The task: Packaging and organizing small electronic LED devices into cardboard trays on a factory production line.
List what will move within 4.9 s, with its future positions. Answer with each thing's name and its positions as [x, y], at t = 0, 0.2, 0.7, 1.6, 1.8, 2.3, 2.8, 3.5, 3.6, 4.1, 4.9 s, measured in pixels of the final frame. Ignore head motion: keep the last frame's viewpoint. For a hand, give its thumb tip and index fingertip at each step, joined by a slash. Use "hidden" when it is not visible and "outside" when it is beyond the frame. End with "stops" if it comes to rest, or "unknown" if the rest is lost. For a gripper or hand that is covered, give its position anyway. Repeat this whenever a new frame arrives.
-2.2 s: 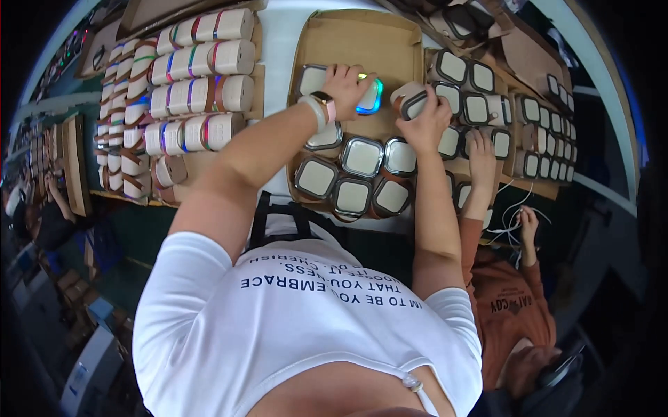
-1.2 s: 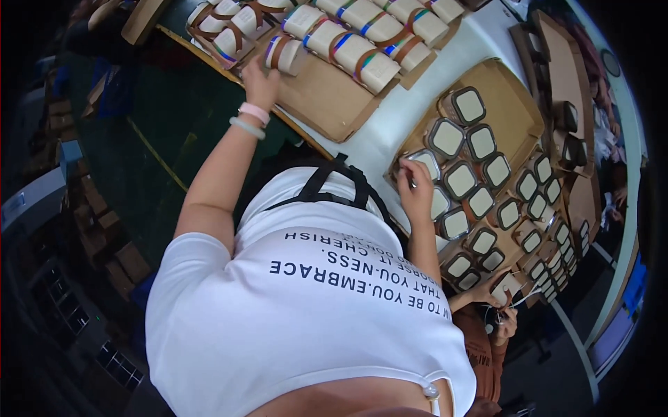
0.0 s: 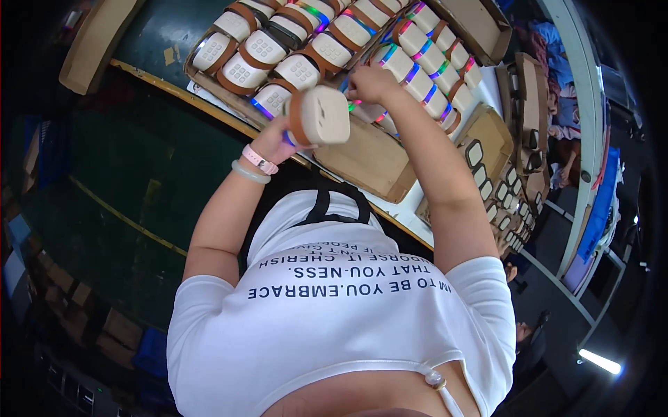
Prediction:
cream LED speaker with brown strap: [318, 117] [314, 88] [335, 69] [422, 184] [422, 203] [402, 212] [415, 179] [447, 212] [439, 223] outside [500, 141]
cream LED speaker with brown strap: [360, 92] [377, 83] [444, 103] [431, 110] [423, 95] [440, 116] [480, 181] [493, 216] [484, 207] [552, 328] [496, 184]
left hand: [295, 114]/[314, 101] [292, 87]/[313, 77] [337, 69]/[322, 44] [385, 171]/[398, 195] [379, 184]/[405, 207] [378, 199]/[351, 187] [391, 183]/[382, 139] [408, 185]/[426, 219] [412, 237]/[408, 169] unknown
right hand: [351, 96]/[356, 89] [384, 82]/[388, 80] [428, 110]/[431, 107] [426, 122]/[440, 97] [413, 110]/[425, 77] [461, 115]/[445, 93] [465, 193]/[496, 165] [454, 222]/[514, 211] [501, 228]/[483, 171] [519, 255]/[536, 262] [483, 186]/[506, 181]

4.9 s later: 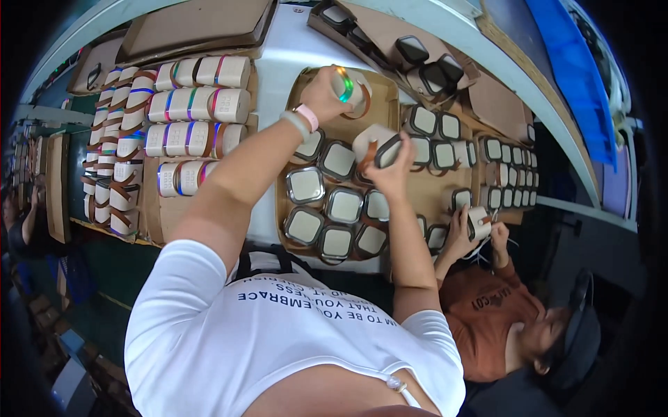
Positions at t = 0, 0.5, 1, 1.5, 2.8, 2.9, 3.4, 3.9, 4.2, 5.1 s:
cream LED speaker with brown strap: [349, 92] [314, 104] [309, 97] stops
cream LED speaker with brown strap: [378, 148] [343, 113] stops
cream LED speaker with brown strap: [169, 179] [169, 179] [169, 179] [184, 170] [143, 191] [130, 201] [96, 233] [93, 259] [38, 290] [35, 282]
cream LED speaker with brown strap: [190, 177] [190, 177] [190, 177] [192, 180] [198, 195] [200, 198] [150, 214] [133, 234] [184, 361] [493, 386]
left hand: [349, 106]/[332, 71] [309, 115]/[327, 91] [227, 217]/[209, 196] [187, 168]/[183, 157] [153, 194]/[142, 175] [135, 200]/[133, 182] [87, 238]/[113, 207] [117, 255]/[81, 232] [59, 287]/[37, 277] [61, 273]/[41, 244]
right hand: [368, 163]/[398, 132] [346, 132]/[338, 96] [309, 233]/[304, 219] [207, 172]/[197, 159] [211, 206]/[191, 185] [210, 204]/[194, 180] [176, 191]/[171, 183] [160, 229]/[160, 179] [235, 296]/[241, 318] [474, 414]/[527, 386]

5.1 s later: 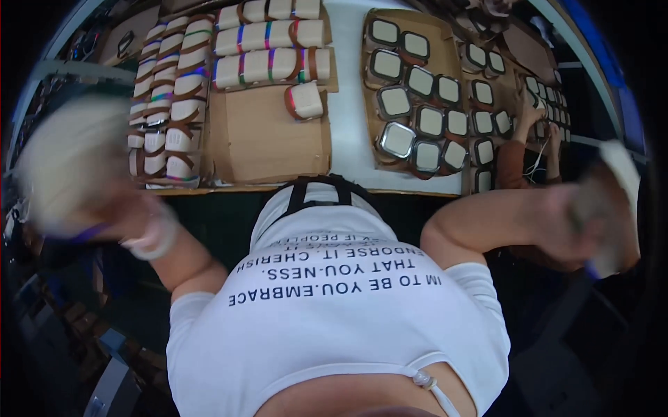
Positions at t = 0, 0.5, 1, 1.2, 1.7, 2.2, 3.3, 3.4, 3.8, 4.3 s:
cream LED speaker with brown strap: [75, 167] [382, 76] [442, 27] [429, 33] [424, 29] stops
cream LED speaker with brown strap: [611, 208] [446, 76] [451, 67] [451, 66] [441, 69] [442, 66] [420, 59] stops
cream LED speaker with brown strap: [305, 101] [305, 101] [305, 101] [305, 101] [305, 101] [303, 108] [231, 124] [220, 117] [177, 115] [167, 124]
cream LED speaker with brown strap: [317, 65] [317, 65] [317, 65] [317, 65] [317, 65] [317, 65] [306, 89] [304, 101] [277, 130] [284, 131]
left hand: [123, 172]/[94, 138] [364, 107]/[346, 55] [435, 41]/[430, 8] [427, 44]/[424, 18] [356, 92]/[353, 65] [308, 128]/[274, 104] [240, 125]/[239, 111] [213, 119]/[233, 109] [187, 126]/[189, 101] [194, 139]/[162, 121]
right hand: [612, 229]/[628, 203] [424, 108]/[447, 73] [430, 80]/[440, 56] [429, 79]/[436, 54] [431, 87]/[427, 57] [424, 67]/[429, 44] [322, 84]/[324, 76] [314, 77]/[324, 74] [291, 156]/[286, 148] [291, 149]/[278, 126]

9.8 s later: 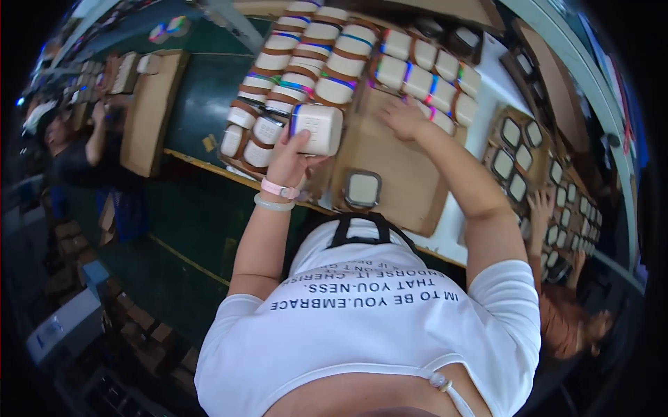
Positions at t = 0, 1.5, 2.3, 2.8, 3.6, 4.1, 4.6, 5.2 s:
cream LED speaker with brown strap: [316, 130] [269, 151] [279, 109] [174, 83] [403, 200] [403, 207] [399, 208] [396, 204]
cream LED speaker with brown strap: [416, 109] [434, 49] [626, 240] [580, 374] [420, 208] [418, 214] [414, 216] [424, 221]
cream LED speaker with brown strap: [441, 123] [441, 123] [441, 123] [441, 123] [441, 123] [441, 123] [441, 123] [423, 141]
left hand: [307, 131]/[308, 114] [471, 401]/[503, 392] [279, 118]/[257, 84] [241, 85]/[190, 63] [391, 201]/[409, 181] [390, 216]/[401, 186] [381, 211]/[400, 190] [407, 145]/[416, 124]
right hand: [396, 131]/[382, 114] [430, 60]/[427, 31] [607, 237]/[626, 248] [546, 321]/[582, 323] [407, 218]/[415, 195] [398, 222]/[405, 201] [399, 221]/[403, 202] [441, 167]/[443, 147]

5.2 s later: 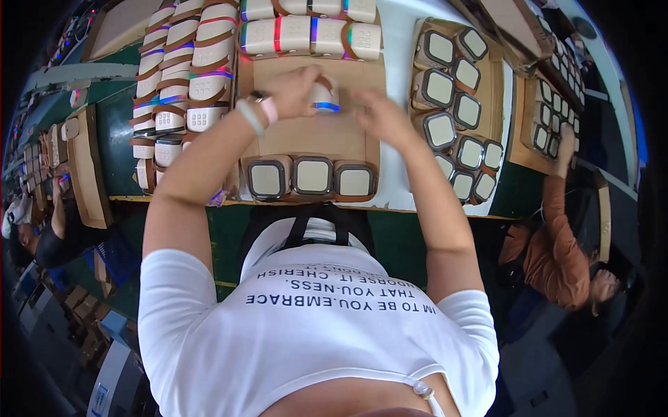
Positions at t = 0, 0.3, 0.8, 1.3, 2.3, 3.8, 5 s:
cream LED speaker with brown strap: [323, 96] [282, 116] [279, 112] [264, 113] [175, 179] [284, 133] [275, 135]
cream LED speaker with brown strap: [364, 41] [369, 40] [342, 106] [322, 114] [527, 227] [325, 132] [318, 135]
left hand: [313, 105]/[316, 78] [279, 120]/[277, 123] [277, 117]/[300, 100] [271, 126]/[271, 91] [162, 204]/[149, 124] [287, 152]/[291, 118] [271, 153]/[274, 121]
right hand: [360, 116]/[355, 92] [350, 47]/[360, 42] [371, 117]/[367, 118] [336, 125]/[309, 106] [492, 219]/[566, 245] [323, 150]/[317, 111] [314, 88]/[299, 50]

